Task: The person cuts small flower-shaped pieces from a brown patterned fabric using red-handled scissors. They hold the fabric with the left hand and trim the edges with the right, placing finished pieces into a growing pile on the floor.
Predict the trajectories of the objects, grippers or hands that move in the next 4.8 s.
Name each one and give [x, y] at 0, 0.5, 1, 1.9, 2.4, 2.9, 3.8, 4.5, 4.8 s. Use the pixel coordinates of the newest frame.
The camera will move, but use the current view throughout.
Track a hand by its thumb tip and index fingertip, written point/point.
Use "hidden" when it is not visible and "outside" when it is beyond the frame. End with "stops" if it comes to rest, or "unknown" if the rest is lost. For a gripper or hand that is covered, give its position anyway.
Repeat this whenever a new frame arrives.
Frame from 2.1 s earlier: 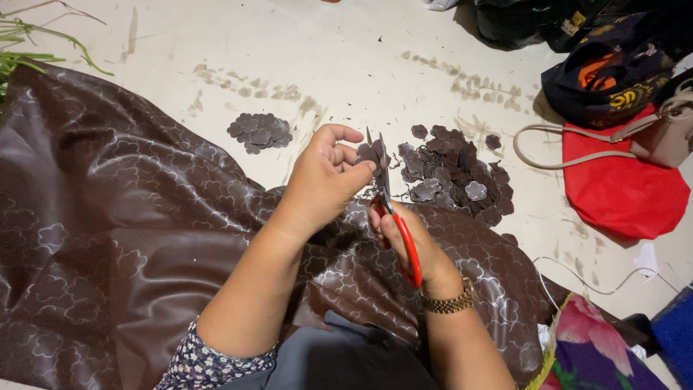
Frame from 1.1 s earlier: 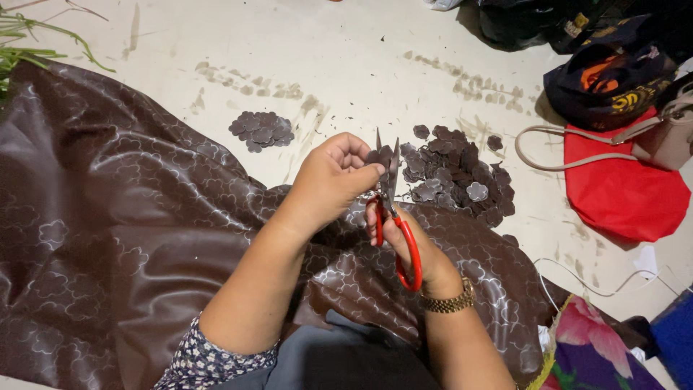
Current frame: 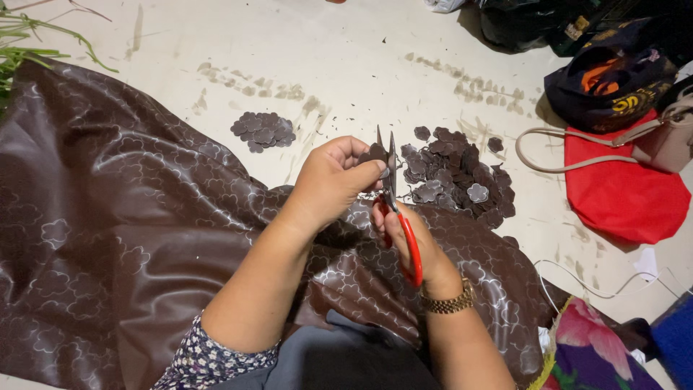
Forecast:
small brown fabric flower: [376, 158] [377, 159] [381, 165] [381, 171] [388, 168] [386, 167] [370, 164] [360, 162] [358, 163]
left hand: [381, 165]/[378, 163] [381, 168]/[379, 165] [384, 170]/[383, 174] [386, 168]/[388, 170] [388, 165]/[386, 170] [387, 164]/[386, 168] [372, 164]/[373, 162] [367, 168]/[365, 173] [367, 169]/[363, 174]
right hand: [391, 213]/[379, 227] [388, 213]/[375, 224] [390, 217]/[368, 221] [393, 218]/[368, 209] [393, 206]/[373, 200] [393, 203]/[378, 220] [385, 211]/[372, 220] [381, 219]/[372, 229] [382, 218]/[374, 233]

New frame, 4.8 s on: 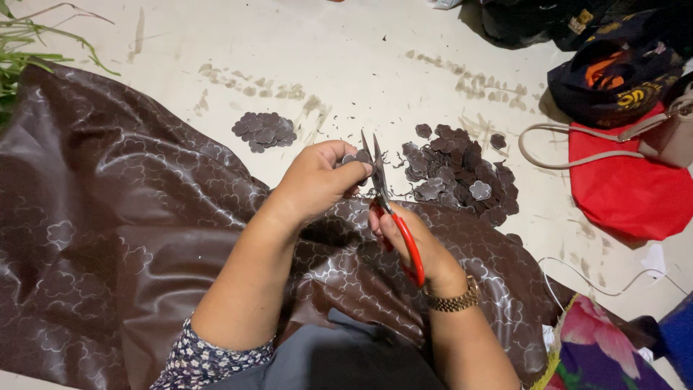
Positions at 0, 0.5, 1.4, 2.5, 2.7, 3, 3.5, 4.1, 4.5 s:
left hand: [368, 167]/[364, 172] [363, 169]/[363, 172] [363, 162]/[364, 161] [361, 161]/[353, 145] [362, 158]/[351, 142] [363, 162]/[352, 143] [367, 165]/[354, 144] [366, 171]/[354, 153] [360, 160]/[356, 153]

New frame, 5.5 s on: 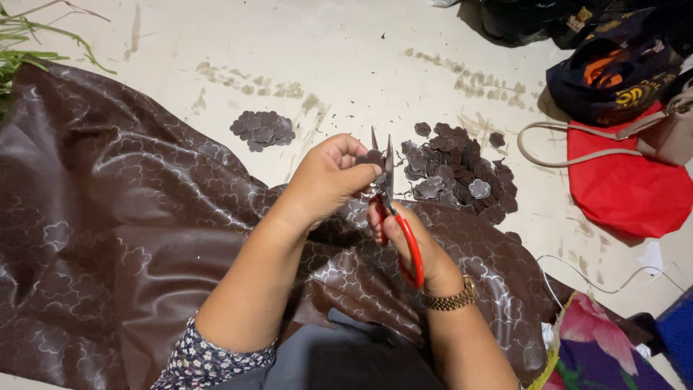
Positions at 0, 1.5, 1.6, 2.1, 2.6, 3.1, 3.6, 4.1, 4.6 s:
small brown fabric flower: [371, 164] [382, 165] [384, 164] [391, 162] [386, 161] [380, 162] [379, 162] [373, 161] [372, 160]
left hand: [375, 168]/[370, 162] [382, 165]/[383, 167] [381, 164]/[381, 168] [390, 161]/[384, 170] [383, 158]/[380, 165] [377, 159]/[374, 165] [376, 160]/[374, 166] [369, 154]/[367, 162] [369, 151]/[364, 161]
right hand: [388, 221]/[373, 227] [389, 214]/[373, 216] [389, 210]/[373, 216] [393, 200]/[377, 212] [393, 201]/[381, 218] [389, 201]/[383, 222] [390, 200]/[382, 221] [385, 202]/[379, 224] [384, 200]/[378, 224]

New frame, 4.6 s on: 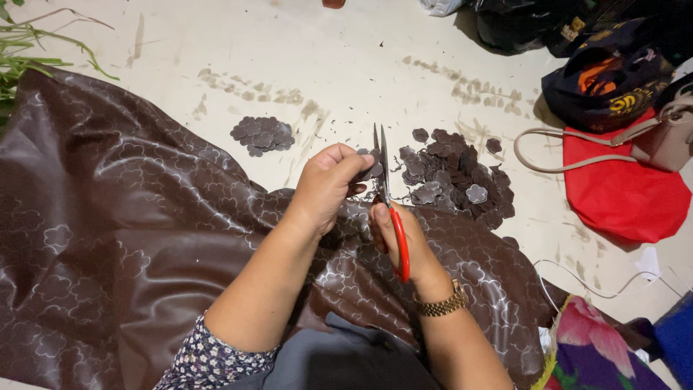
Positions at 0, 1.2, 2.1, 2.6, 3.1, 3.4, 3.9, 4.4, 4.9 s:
red-handled scissors: [387, 202] [381, 204] [378, 208] [379, 206] [378, 208] [384, 203] [427, 191] [429, 187] [503, 212]
small brown fabric flower: [370, 165] [361, 171] [356, 173] [359, 171] [349, 173] [355, 178] [375, 193] [367, 207] hidden
left hand: [367, 156]/[362, 166] [361, 161]/[360, 168] [359, 167]/[357, 175] [361, 163]/[362, 170] [353, 167]/[350, 175] [357, 167]/[356, 177] [377, 190]/[378, 194] [361, 214]/[361, 211] [316, 203]/[319, 201]
right hand: [382, 204]/[376, 228] [378, 210]/[373, 233] [371, 216]/[369, 232] [377, 211]/[369, 230] [376, 214]/[373, 239] [380, 208]/[374, 229] [391, 198]/[389, 192] [389, 203]/[398, 201] [489, 184]/[487, 194]

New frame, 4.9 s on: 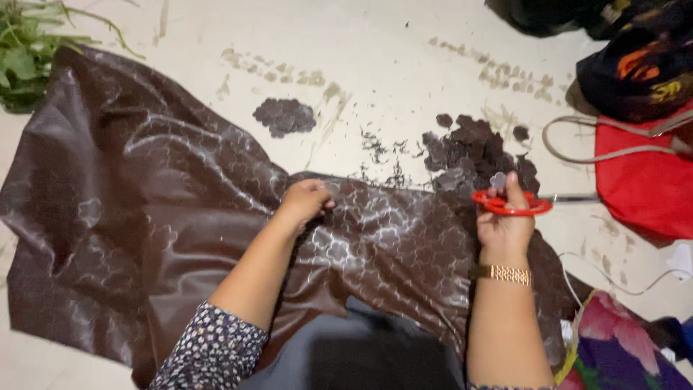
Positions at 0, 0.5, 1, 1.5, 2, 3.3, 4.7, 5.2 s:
red-handled scissors: [527, 203] [504, 210] [491, 208] [486, 201] [483, 202] [385, 176] [480, 178] [443, 178]
large brown patterned fabric sheet: [222, 227] [222, 227] [220, 227] [206, 233] [205, 232] [210, 229] [220, 231] [218, 230]
left hand: [335, 187]/[338, 185] [209, 147]/[151, 127] [142, 155]/[118, 151] [105, 139]/[81, 135] [100, 129]/[78, 129] [124, 173]/[98, 183] [319, 214]/[303, 213] [394, 206]/[398, 194]
right hand: [515, 173]/[511, 183] [491, 185]/[488, 195] [475, 179]/[473, 186] [473, 171]/[471, 180] [470, 173]/[467, 180] [365, 183]/[380, 174] [455, 180]/[462, 180] [447, 180]/[453, 175]

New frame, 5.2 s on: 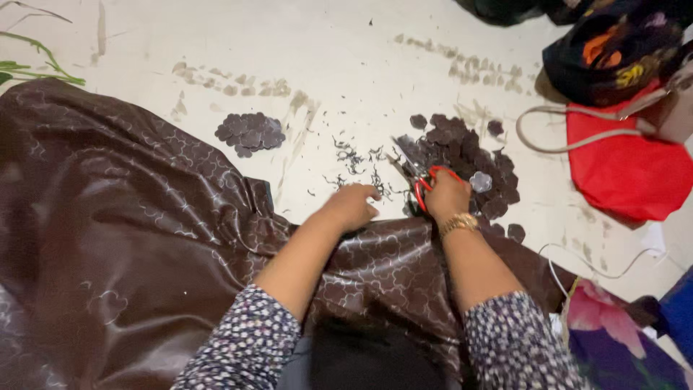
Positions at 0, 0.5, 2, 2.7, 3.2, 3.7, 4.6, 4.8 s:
red-handled scissors: [422, 178] [494, 151] [415, 194] [401, 209] [401, 205] [400, 203] [391, 209] [391, 208]
small brown fabric flower: hidden [447, 153] [380, 142] [376, 147] [377, 144] [376, 143] [363, 151] [360, 152]
left hand: [376, 212]/[378, 198] [387, 204]/[383, 194] [369, 147]/[366, 138] [371, 153]/[358, 152] [371, 149]/[359, 152] [368, 147]/[359, 151] [363, 155]/[348, 156] [361, 155]/[344, 155]
right hand: [426, 179]/[432, 174] [453, 157]/[469, 158] [386, 212]/[398, 202] [389, 217]/[377, 222] [392, 210]/[380, 225] [393, 208]/[380, 226] [386, 212]/[379, 233] [383, 213]/[379, 232]

